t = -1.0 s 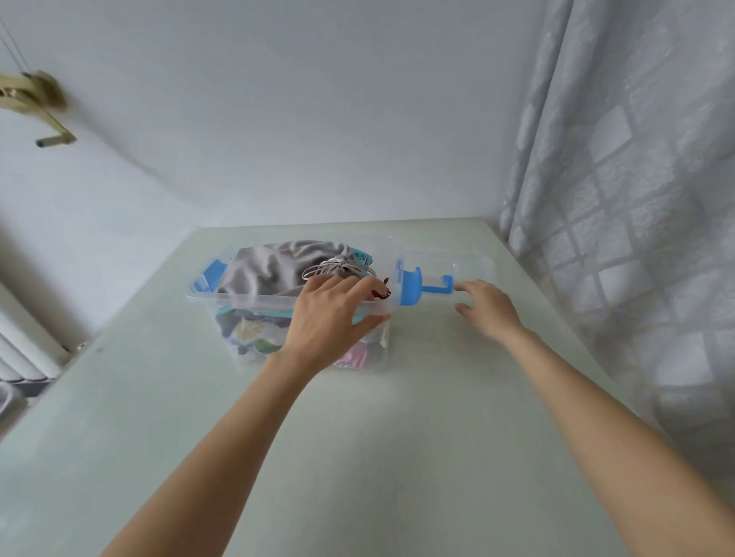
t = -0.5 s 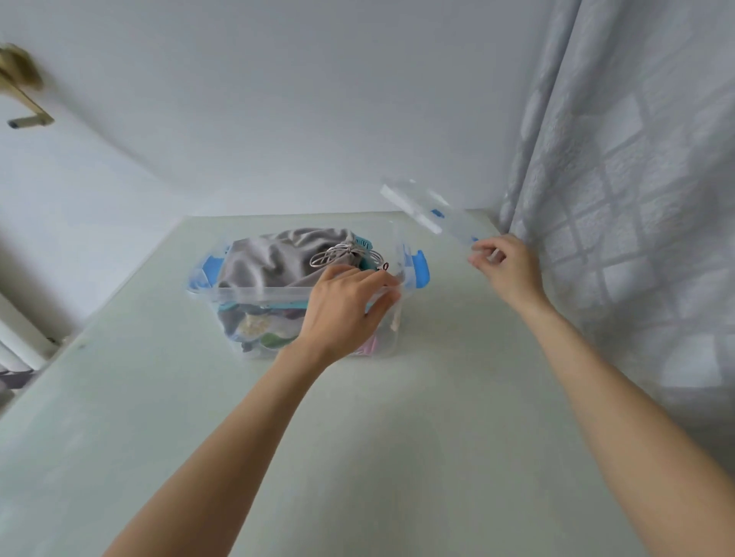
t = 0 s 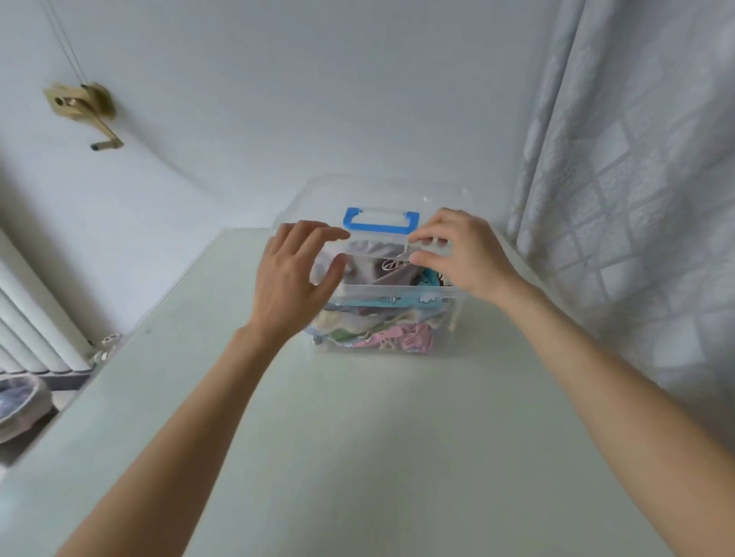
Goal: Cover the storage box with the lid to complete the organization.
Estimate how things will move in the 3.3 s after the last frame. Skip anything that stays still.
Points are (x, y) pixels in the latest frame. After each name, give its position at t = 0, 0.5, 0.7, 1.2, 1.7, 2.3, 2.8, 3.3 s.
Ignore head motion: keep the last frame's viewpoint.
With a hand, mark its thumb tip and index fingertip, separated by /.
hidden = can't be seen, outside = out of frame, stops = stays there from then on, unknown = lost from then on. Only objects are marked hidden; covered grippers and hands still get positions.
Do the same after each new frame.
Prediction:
clear plastic lid with blue handle: (379, 216) (381, 250) (380, 251) (368, 255) (378, 261) (371, 262) (378, 260) (382, 250)
left hand: (342, 249)/(342, 233) (375, 275)/(376, 236) (382, 256)/(384, 244) (375, 267)/(375, 259) (388, 272)/(386, 258) (343, 240)/(352, 236) (301, 268)/(279, 254) (304, 254)/(297, 241)
right hand: (409, 256)/(408, 241) (426, 237)/(424, 228) (418, 250)/(427, 235) (422, 264)/(424, 246) (453, 259)/(480, 239) (403, 249)/(415, 223) (339, 299)/(347, 262) (344, 282)/(361, 255)

